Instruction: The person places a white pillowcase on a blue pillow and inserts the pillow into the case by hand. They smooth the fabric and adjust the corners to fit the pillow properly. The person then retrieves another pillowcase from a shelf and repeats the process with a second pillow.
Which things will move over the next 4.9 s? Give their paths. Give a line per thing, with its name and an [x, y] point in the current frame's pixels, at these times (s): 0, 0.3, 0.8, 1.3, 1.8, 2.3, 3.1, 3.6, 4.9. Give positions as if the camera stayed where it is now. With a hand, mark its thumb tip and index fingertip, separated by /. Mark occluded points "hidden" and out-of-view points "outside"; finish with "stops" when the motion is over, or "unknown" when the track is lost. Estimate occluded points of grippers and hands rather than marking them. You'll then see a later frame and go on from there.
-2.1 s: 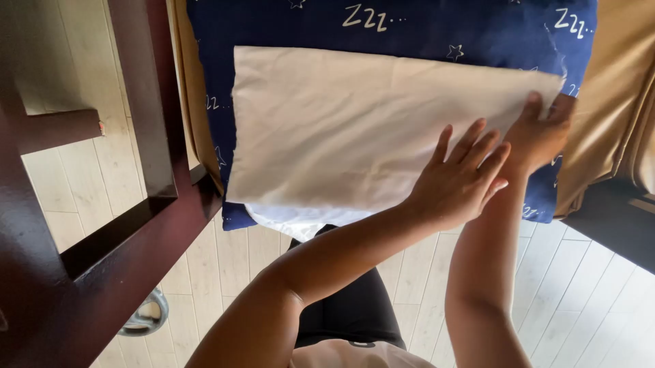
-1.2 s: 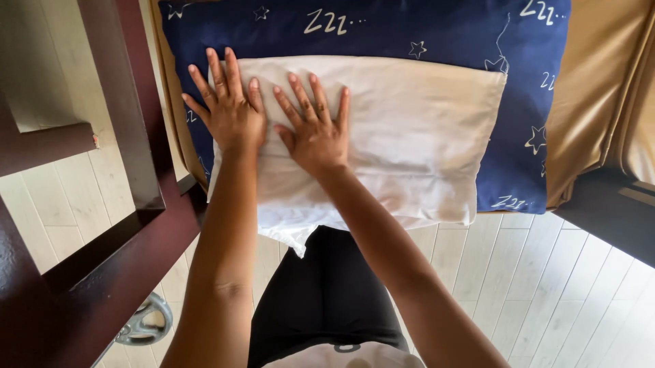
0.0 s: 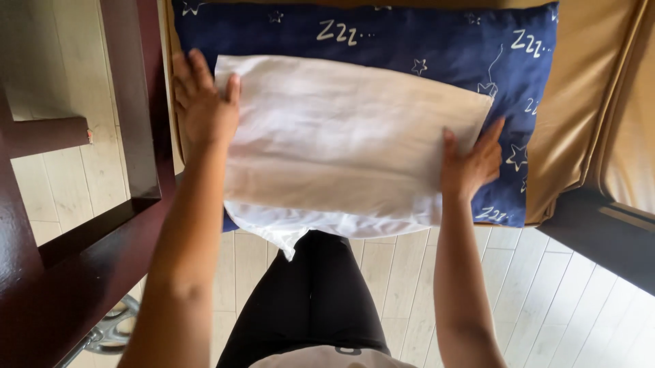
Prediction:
white pillowcase: [343, 148] [344, 152] [354, 116] [348, 120] [350, 120] [349, 124] [354, 135] [369, 110] [352, 121]
left hand: [236, 75]/[193, 49] [223, 136]/[218, 146] [236, 11]/outside [455, 108]/[450, 65] [253, 70]/[234, 40] [252, 69]/[232, 40] [210, 168]/[198, 113] [278, 89]/[255, 49] [243, 105]/[226, 77]
right hand: [441, 131]/[496, 122] [491, 181]/[487, 179] [495, 37]/[488, 49] [442, 91]/[458, 65] [407, 85]/[432, 57] [416, 91]/[448, 59] [515, 205]/[516, 178] [471, 125]/[479, 114] [414, 140]/[443, 117]

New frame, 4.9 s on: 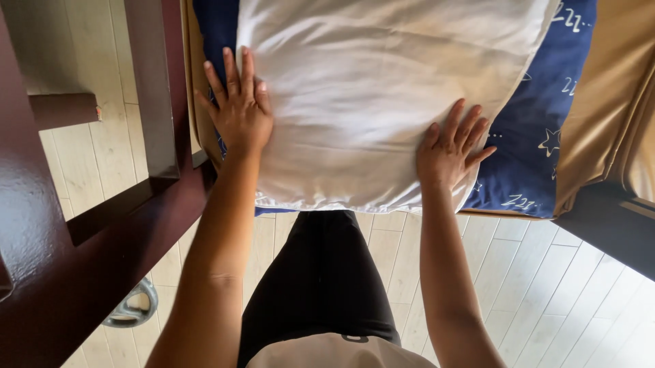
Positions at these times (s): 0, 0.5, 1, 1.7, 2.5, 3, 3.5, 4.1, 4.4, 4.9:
white pillowcase: [374, 102] [374, 112] [373, 103] [360, 117] [360, 121] [364, 119] [365, 248] outside outside outside
left hand: [263, 82]/[246, 51] [252, 88]/[239, 57] [299, 97]/[272, 74] [226, 177]/[227, 159] [231, 193]/[219, 178] [301, 162]/[271, 130] [312, 239]/[316, 237] outside outside outside
right hand: [436, 124]/[467, 102] [324, 86]/[340, 42] [412, 148]/[430, 114] [427, 183]/[431, 166] [373, 162]/[369, 150] [390, 163]/[384, 154] [444, 313]/[446, 293] outside outside outside

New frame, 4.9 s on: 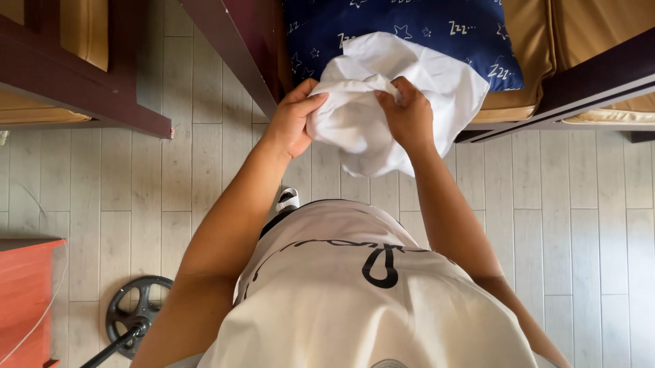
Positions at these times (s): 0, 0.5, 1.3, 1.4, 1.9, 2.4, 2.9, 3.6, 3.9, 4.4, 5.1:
white pillowcase: [389, 97] [361, 93] [361, 110] [362, 106] [350, 130] [337, 133] [336, 140] [335, 139] [339, 148] [334, 142] [335, 144]
left hand: [323, 93]/[324, 93] [318, 89]/[318, 89] [328, 94]/[325, 88] [333, 95]/[333, 89] [340, 110]/[344, 99] [322, 126]/[332, 110] [329, 127]/[334, 116] [326, 152]/[321, 131] [326, 144]/[338, 130] [329, 147]/[337, 127] [325, 149]/[341, 128]
right hand: [378, 94]/[385, 95] [367, 81]/[359, 78] [371, 114]/[384, 93] [382, 95]/[388, 80] [359, 125]/[376, 104] [352, 136]/[360, 109] [338, 146]/[348, 122] [346, 140]/[347, 121] [347, 145]/[354, 126] [349, 136]/[357, 122] [357, 138]/[345, 119]

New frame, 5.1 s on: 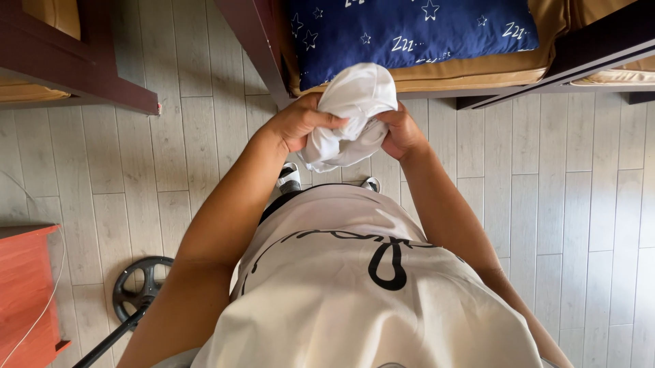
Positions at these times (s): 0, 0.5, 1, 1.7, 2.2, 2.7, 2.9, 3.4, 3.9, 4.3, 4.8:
white pillowcase: [351, 117] [352, 116] [365, 104] [368, 90] [352, 90] [384, 137] [367, 113] [353, 117] [356, 114] stops
left hand: [343, 123]/[358, 99] [339, 93]/[317, 61] [339, 65]/[333, 54] [347, 36]/[370, 47] [302, 95]/[296, 94] [358, 116]/[359, 96] [363, 91]/[363, 90] [356, 119]/[357, 92] [347, 130]/[338, 89] [354, 124]/[349, 92] [359, 123]/[361, 88]
right hand: [374, 109]/[359, 88] [370, 101]/[353, 88] [394, 75]/[382, 78] [385, 130]/[427, 89] [412, 81]/[390, 77] [371, 129]/[388, 103] [395, 103]/[397, 85] [372, 106]/[377, 88] [361, 105]/[364, 91] [367, 106]/[373, 89] [365, 110]/[366, 92]

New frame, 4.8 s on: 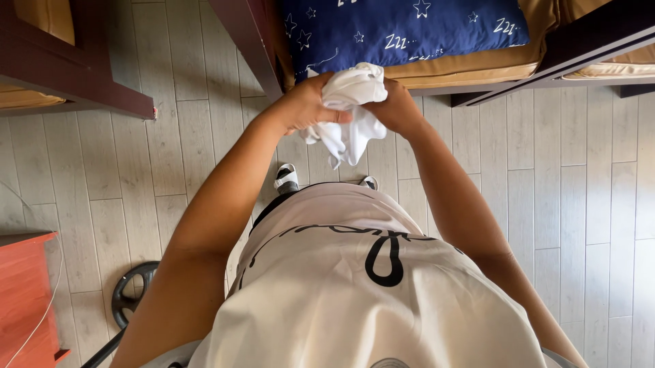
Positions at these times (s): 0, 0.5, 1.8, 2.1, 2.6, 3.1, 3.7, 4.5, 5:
white pillowcase: [350, 108] [351, 115] [357, 112] [376, 93] [343, 120] [360, 135] [362, 69] [365, 110] [358, 99]
left hand: [351, 121]/[352, 87] [343, 122]/[341, 85] [352, 105]/[323, 54] [357, 87]/[356, 98] [347, 126]/[346, 104] [361, 108]/[357, 55] [324, 71]/[311, 60] [353, 109]/[378, 90] [363, 122]/[354, 74]
right hand: [357, 109]/[358, 91] [353, 102]/[355, 80] [370, 94]/[358, 86] [345, 115]/[355, 86] [350, 128]/[389, 44] [363, 99]/[377, 75] [389, 52]/[405, 8] [375, 121]/[384, 92] [372, 110]/[384, 84]

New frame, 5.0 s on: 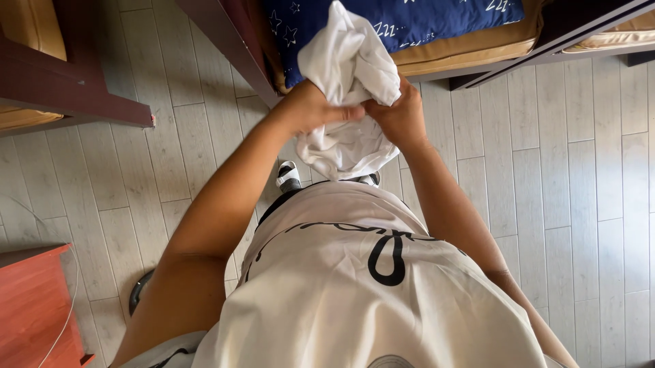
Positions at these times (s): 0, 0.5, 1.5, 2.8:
white pillowcase: [348, 94] [340, 110] [353, 100] [379, 99]
left hand: [355, 118]/[342, 68] [344, 103]/[349, 90] [349, 114]/[352, 90] [328, 86]/[334, 73]
right hand: [364, 105]/[374, 76] [351, 116]/[370, 82] [383, 93]/[395, 59] [432, 109]/[431, 84]

